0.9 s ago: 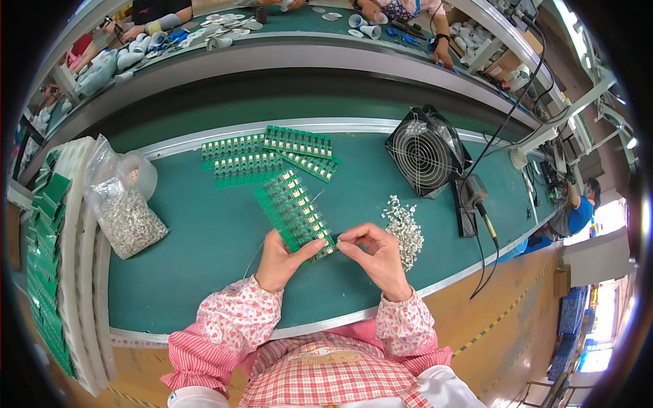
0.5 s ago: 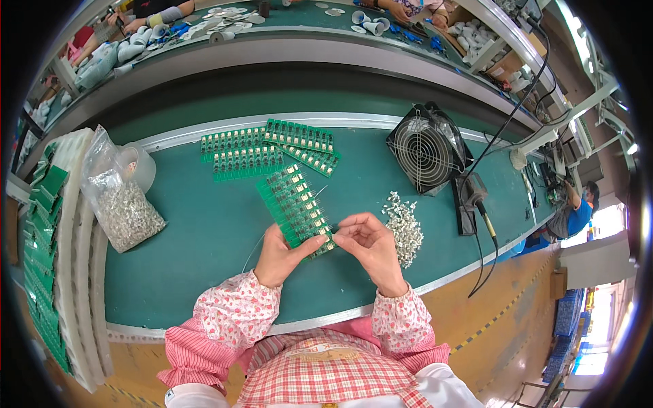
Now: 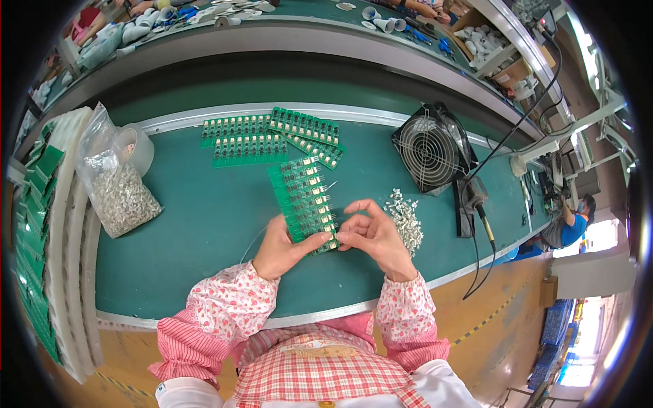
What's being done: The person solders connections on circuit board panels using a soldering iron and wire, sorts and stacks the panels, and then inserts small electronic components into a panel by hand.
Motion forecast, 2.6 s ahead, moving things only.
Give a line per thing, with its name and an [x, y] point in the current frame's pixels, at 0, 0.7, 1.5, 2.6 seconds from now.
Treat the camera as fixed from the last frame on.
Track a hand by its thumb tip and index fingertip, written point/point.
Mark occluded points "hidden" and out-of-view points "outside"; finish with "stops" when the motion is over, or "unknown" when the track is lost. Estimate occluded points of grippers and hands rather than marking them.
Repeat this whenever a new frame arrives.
right hand: [340, 237]/[347, 212] [349, 227]/[358, 210] [362, 222]/[364, 213] [346, 232]/[345, 228]

